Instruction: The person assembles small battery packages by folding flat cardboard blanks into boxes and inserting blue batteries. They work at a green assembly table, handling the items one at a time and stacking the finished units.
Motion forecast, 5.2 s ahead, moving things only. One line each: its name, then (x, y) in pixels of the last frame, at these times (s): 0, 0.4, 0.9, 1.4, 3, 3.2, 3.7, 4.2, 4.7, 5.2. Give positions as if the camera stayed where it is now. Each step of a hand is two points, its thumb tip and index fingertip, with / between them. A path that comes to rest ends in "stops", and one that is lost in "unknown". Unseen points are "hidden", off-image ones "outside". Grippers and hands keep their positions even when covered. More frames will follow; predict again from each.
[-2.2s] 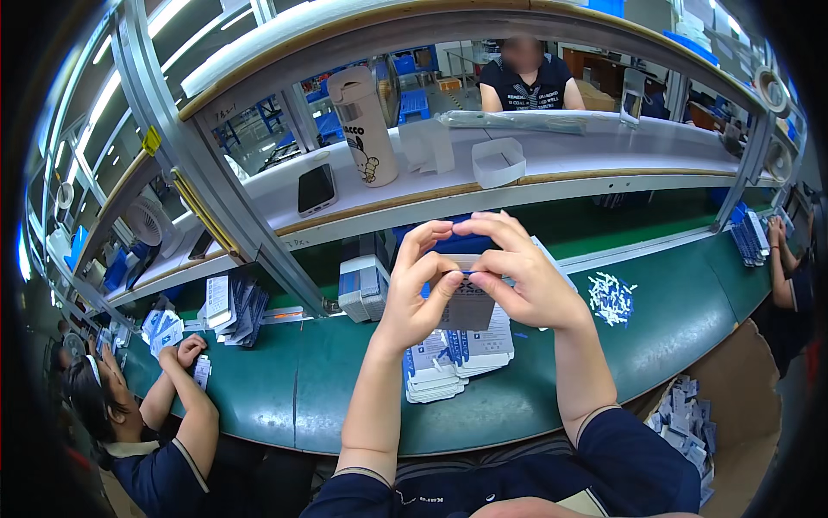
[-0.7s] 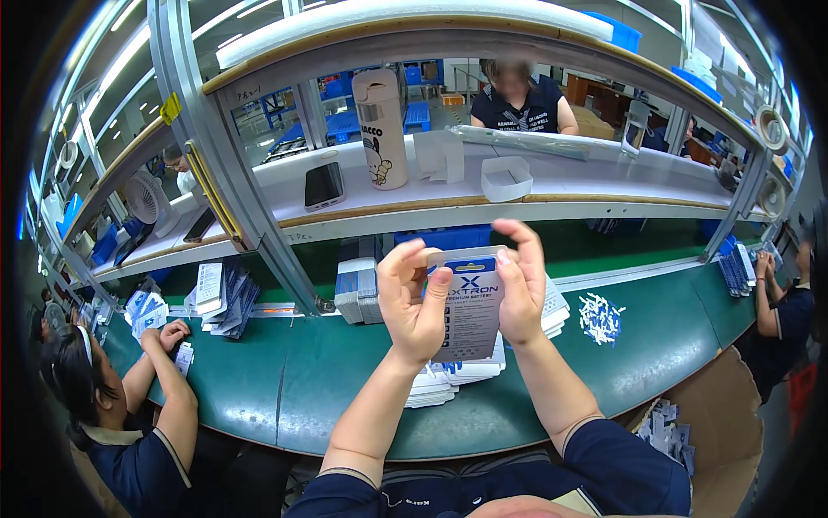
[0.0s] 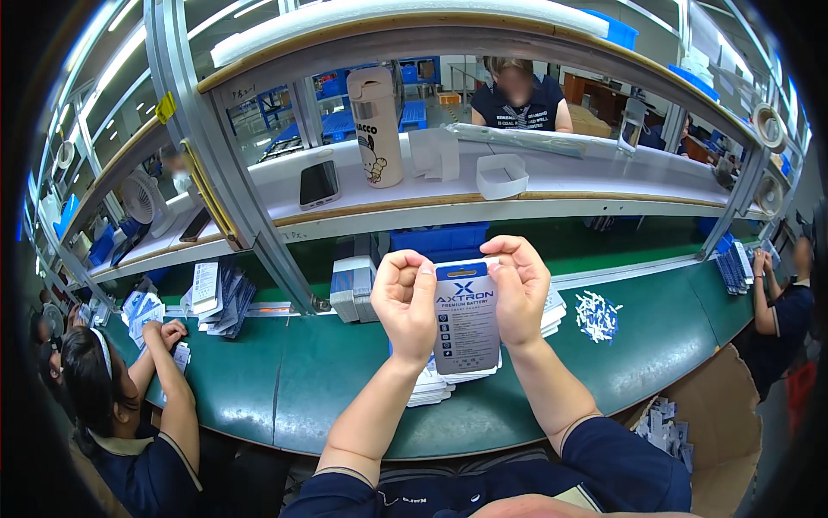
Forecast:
blue and white Axtron battery box: (464, 317) (464, 317) (465, 320) (463, 320) (461, 253) (538, 273) (525, 271) (528, 272) (532, 273) (535, 278)
stack of folded battery boxes: (551, 311) (551, 311) (551, 311) (551, 311) (551, 311) (551, 311) (551, 311) (496, 310) (506, 301) (515, 301)
left hand: (428, 266)/(423, 263) (430, 274)/(424, 273) (432, 284)/(427, 277) (417, 281)/(429, 282) (435, 246)/(427, 246) (394, 235)/(395, 234) (407, 245)/(410, 245) (387, 253)/(392, 249) (328, 254)/(337, 244) (340, 260)/(348, 254)
right hand: (490, 262)/(485, 250) (489, 265)/(492, 262) (495, 273)/(497, 271) (480, 279)/(498, 275) (474, 304)/(471, 234) (546, 314)/(551, 265) (519, 310)/(538, 269) (518, 283)/(548, 258) (515, 331)/(545, 288) (525, 328)/(543, 293)

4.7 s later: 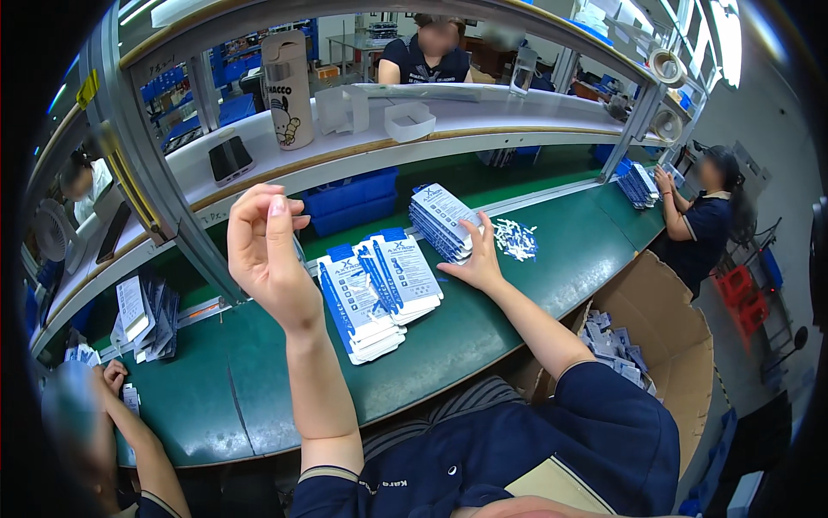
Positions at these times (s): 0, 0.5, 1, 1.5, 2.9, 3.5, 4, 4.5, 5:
blue and white Axtron battery box: (446, 210) (451, 214) (637, 229) hidden hidden hidden hidden hidden hidden
stack of folded battery boxes: (441, 227) (449, 226) (630, 232) hidden hidden hidden hidden hidden hidden
blue and white Axtron box blank: (405, 272) (405, 272) (405, 272) (405, 272) (430, 250) (491, 199) (449, 223) (454, 237) (499, 226)
left hand: (273, 203)/(281, 192) (288, 206)/(296, 198) (266, 208)/(276, 195) (284, 205)/(291, 198) (246, 207)/(264, 226) (263, 205)/(276, 223) (274, 213)/(290, 229) (274, 215)/(289, 228) (258, 229)/(281, 241)
right hand: (443, 268)/(462, 221) (451, 263)/(461, 226) (614, 259)/(640, 242) (558, 405)/(563, 402) (440, 243)/(437, 229) (494, 210)/(500, 205) (449, 238)/(455, 228) (451, 254)/(463, 237) (489, 240)/(496, 233)

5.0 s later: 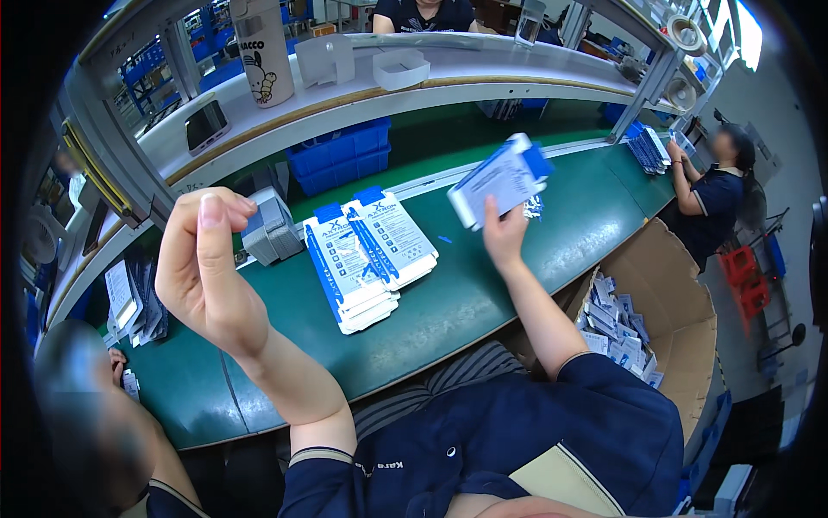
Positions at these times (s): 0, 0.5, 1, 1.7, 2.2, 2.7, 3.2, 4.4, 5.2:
blue and white Axtron box blank: (499, 183) (474, 181) (277, 152) (363, 133) (367, 109) (374, 89) (353, 107) (365, 94) (354, 79)
left hand: (205, 206)/(234, 215) (199, 210)/(229, 219) (330, 178)/(213, 117) (420, 222)/(295, 103) (416, 189)/(298, 105) (384, 182)/(298, 105) (323, 177)/(319, 147) (345, 177)/(344, 161) (342, 152)/(348, 160)
right hand: (488, 197)/(496, 190) (480, 199)/(482, 189) (331, 205)/(307, 170) (405, 238)/(331, 122) (407, 204)/(343, 140) (393, 236)/(359, 77) (383, 174)/(344, 113) (396, 165)/(346, 137) (398, 156)/(360, 101)

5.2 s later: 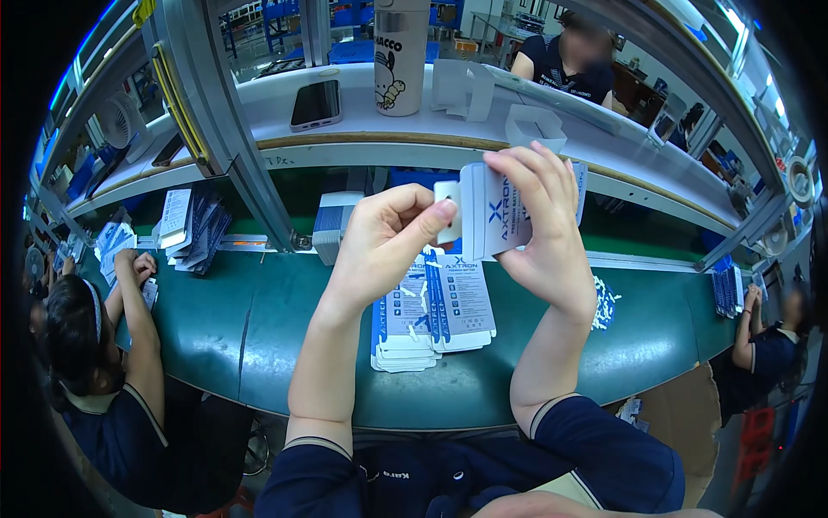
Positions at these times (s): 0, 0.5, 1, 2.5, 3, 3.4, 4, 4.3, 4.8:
blue and white Axtron box blank: (510, 207) (506, 213) (498, 210) (432, 203) (448, 195) (460, 192) (469, 207) (457, 225) (451, 216)
left hand: (449, 210)/(453, 217) (479, 243)/(485, 206) (476, 249)/(478, 215) (375, 186)/(396, 205) (406, 192)/(422, 203) (432, 182)/(416, 210) (441, 191)/(426, 147) (446, 205)/(451, 164) (439, 200)/(447, 162)
right hand: (504, 231)/(489, 162) (482, 247)/(502, 153) (471, 253)/(496, 149) (472, 244)/(456, 239) (489, 184)/(460, 194) (492, 179)/(524, 133) (499, 180)/(505, 147) (477, 194)/(470, 164) (470, 192)/(458, 168)

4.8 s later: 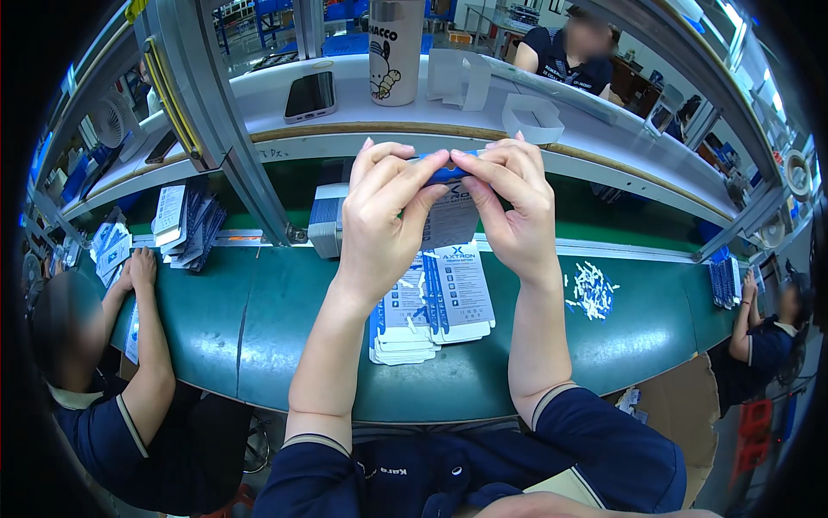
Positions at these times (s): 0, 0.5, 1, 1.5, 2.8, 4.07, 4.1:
blue and white Axtron box blank: (449, 205) (449, 188) (442, 189) (444, 186) (441, 201) (456, 221) (458, 221)
left hand: (437, 189)/(444, 150) (433, 182)/(434, 142) (427, 180)/(430, 145) (423, 174)/(422, 141) (418, 179)/(425, 150) (435, 196)/(435, 180) (436, 195)/(435, 179)
right hand: (468, 181)/(455, 157) (469, 179)/(464, 141) (460, 185)/(460, 151) (455, 179)/(474, 132) (447, 184)/(443, 161) (470, 198)/(467, 183) (472, 199)/(470, 184)

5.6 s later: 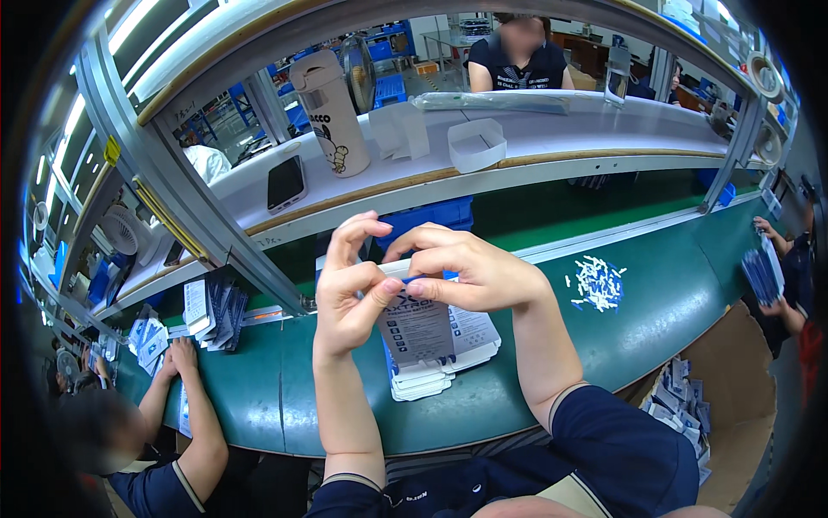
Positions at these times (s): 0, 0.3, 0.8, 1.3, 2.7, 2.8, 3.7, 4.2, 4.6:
blue and white Axtron box blank: (419, 315) (409, 304) (403, 304) (398, 277) (410, 303) (410, 302) (369, 254) (484, 259) (553, 306)
left hand: (403, 287)/(392, 293) (393, 279)/(385, 285) (393, 275)/(385, 260) (383, 256)/(345, 227) (351, 262)/(352, 258) (352, 258)/(353, 259) (365, 246)/(331, 272) (234, 505)/outside (252, 466)/outside
right hand: (411, 296)/(411, 287) (403, 294)/(400, 283) (403, 284)/(402, 284) (413, 269)/(409, 187) (423, 232)/(424, 223) (423, 231)/(429, 231) (396, 300)/(386, 200) (506, 303)/(494, 219) (541, 330)/(554, 268)

